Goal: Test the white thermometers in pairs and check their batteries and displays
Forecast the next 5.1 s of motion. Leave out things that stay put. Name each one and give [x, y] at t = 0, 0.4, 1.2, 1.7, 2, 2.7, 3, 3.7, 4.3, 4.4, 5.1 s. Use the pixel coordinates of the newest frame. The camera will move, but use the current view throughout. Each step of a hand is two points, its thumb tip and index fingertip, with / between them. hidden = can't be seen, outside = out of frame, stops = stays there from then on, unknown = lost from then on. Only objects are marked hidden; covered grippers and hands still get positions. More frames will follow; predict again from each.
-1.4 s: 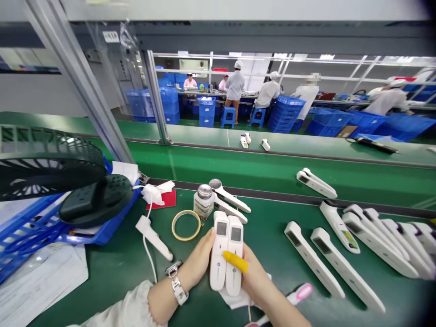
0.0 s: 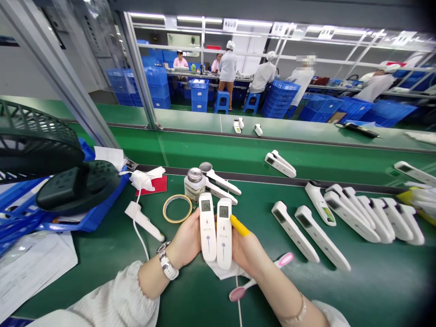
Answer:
white infrared thermometer: [208, 227] [207, 228] [211, 224] [211, 229] [212, 230] [201, 233] [203, 233] [204, 235] [199, 233] [199, 231] [203, 234]
white infrared thermometer: [224, 233] [224, 235] [224, 228] [221, 232] [221, 232] [216, 243] [218, 242] [217, 246] [212, 235] [212, 233] [216, 239]
pair of white thermometers: [280, 164] [280, 164] [280, 164] [280, 164] [280, 164] [280, 164] [280, 164] [280, 164] [280, 164] [280, 164] [188, 156]
left hand: [204, 208]/[221, 210] [204, 209]/[221, 211] [210, 218]/[215, 207] [216, 225]/[216, 211] [216, 227]/[215, 211] [211, 218]/[212, 215] [213, 222]/[214, 215] [215, 223]/[216, 217] [207, 212]/[210, 209] [207, 212]/[210, 209] [206, 210]/[212, 213]
right hand: [230, 217]/[221, 218] [230, 218]/[221, 217] [225, 223]/[223, 211] [219, 228]/[219, 214] [219, 228]/[219, 212] [220, 227]/[215, 222] [220, 227]/[216, 223] [218, 228]/[215, 221] [227, 186]/[224, 184] [222, 170]/[223, 166] [205, 164]/[209, 163]

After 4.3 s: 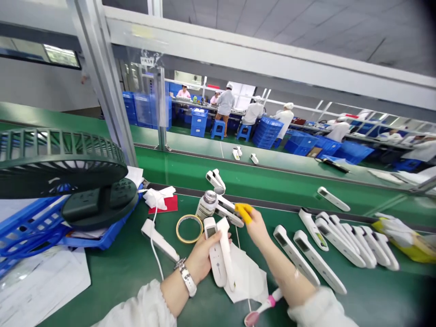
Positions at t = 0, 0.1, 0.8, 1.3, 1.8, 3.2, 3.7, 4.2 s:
white infrared thermometer: [215, 252] [214, 250] [218, 252] [216, 252] [217, 252] hidden hidden [213, 263]
white infrared thermometer: [227, 253] [226, 252] [230, 258] [230, 257] [231, 260] hidden hidden [227, 277]
pair of white thermometers: [216, 182] [216, 182] [205, 180] [208, 181] [280, 210] hidden hidden [287, 234]
white infrared thermometer: [334, 199] [334, 199] [334, 199] [334, 199] [334, 199] hidden hidden [268, 224]
right hand: [237, 208]/[233, 206] [230, 192]/[230, 189] [211, 185]/[214, 185] [214, 186]/[217, 185] [291, 219]/[297, 220] unknown

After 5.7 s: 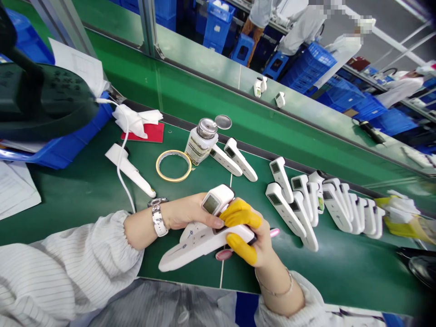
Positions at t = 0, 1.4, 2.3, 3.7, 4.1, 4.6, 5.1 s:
white infrared thermometer: [204, 218] [208, 220] [209, 214] [210, 210] [210, 211] [213, 221] [211, 227]
white infrared thermometer: [204, 245] [218, 248] [219, 239] [235, 215] [234, 215] [242, 214] [242, 211]
left hand: [226, 227]/[233, 214] [230, 228]/[236, 215] [226, 223]/[236, 193] [220, 188]/[226, 188] [219, 187]/[228, 190] [233, 218]/[231, 201] [235, 229]/[235, 214]
right hand: [227, 238]/[227, 231] [252, 217]/[236, 226] [234, 232]/[229, 203] [247, 185]/[236, 187] [250, 184]/[237, 183] [269, 187]/[255, 182] [271, 185]/[255, 181]

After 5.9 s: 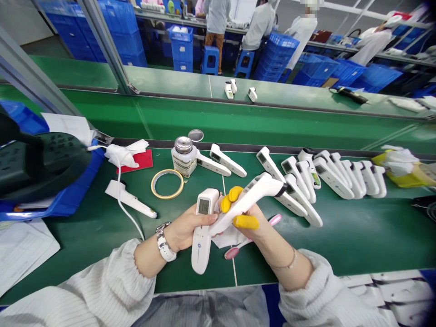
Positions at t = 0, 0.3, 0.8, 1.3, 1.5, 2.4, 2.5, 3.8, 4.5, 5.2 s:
white infrared thermometer: [203, 231] [204, 232] [205, 233] [204, 231] [204, 231] [204, 233] [204, 233] [205, 236] [207, 216] [210, 213]
white infrared thermometer: [245, 203] [245, 203] [245, 205] [244, 204] [244, 203] [246, 208] [246, 208] [246, 214] [234, 219] [222, 214]
left hand: [219, 217]/[223, 208] [222, 219]/[225, 207] [222, 224]/[226, 212] [221, 220]/[223, 210] [222, 219]/[226, 207] [223, 226]/[228, 215] [222, 228]/[226, 216] [224, 226]/[230, 213] [208, 196]/[210, 185] [208, 195]/[206, 181]
right hand: [233, 220]/[229, 204] [232, 222]/[231, 208] [233, 226]/[228, 212] [234, 220]/[230, 207] [239, 218]/[229, 194] [235, 227]/[232, 209] [235, 228]/[231, 206] [280, 208]/[252, 184] [240, 188]/[225, 201] [230, 191]/[225, 183]

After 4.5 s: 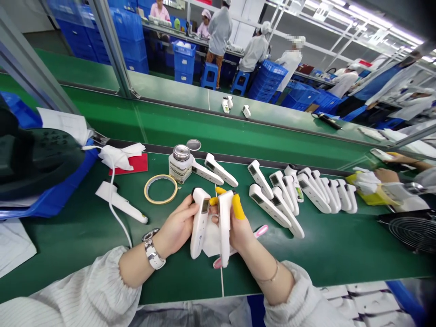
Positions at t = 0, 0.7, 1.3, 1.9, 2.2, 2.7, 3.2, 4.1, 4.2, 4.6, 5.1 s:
white infrared thermometer: [200, 223] [202, 220] [195, 223] [195, 223] [196, 222] [200, 218] [200, 219] [194, 219] [194, 216] stops
white infrared thermometer: [225, 227] [214, 222] [211, 224] [209, 228] [209, 229] [211, 227] [212, 228] [218, 225] [218, 224] [214, 216] [209, 213]
left hand: [202, 204]/[204, 193] [202, 202]/[200, 189] [203, 204]/[200, 191] [201, 199]/[199, 189] [191, 193]/[197, 185] [196, 195]/[200, 186] [197, 196]/[201, 188] [199, 204]/[198, 194] [200, 206]/[200, 192] [199, 198]/[201, 193] [208, 217]/[201, 190]
right hand: [232, 197]/[218, 209] [223, 200]/[218, 192] [218, 201]/[213, 194] [214, 205]/[211, 197] [215, 205]/[211, 196] [216, 204]/[212, 198] [216, 204]/[211, 199] [219, 203]/[212, 198] [218, 209]/[213, 198] [214, 207]/[209, 198] [210, 207]/[205, 193]

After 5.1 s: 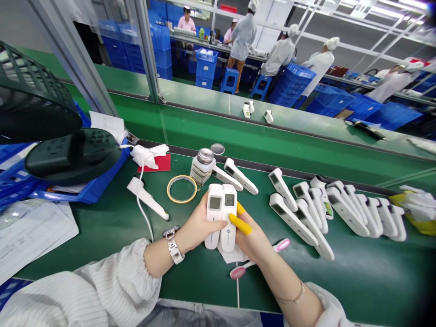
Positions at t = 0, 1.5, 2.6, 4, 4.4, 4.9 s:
white infrared thermometer: [229, 218] [223, 212] [223, 213] [223, 212] [221, 208] [224, 212]
left hand: [228, 222]/[221, 194] [222, 208]/[215, 193] [221, 212]/[219, 196] [220, 211]/[221, 199] [216, 209]/[222, 194] [218, 213]/[223, 198]
right hand: [232, 213]/[226, 198] [230, 244]/[223, 214] [229, 241]/[225, 208] [229, 242]/[223, 218] [222, 236]/[220, 208] [227, 239]/[222, 209]

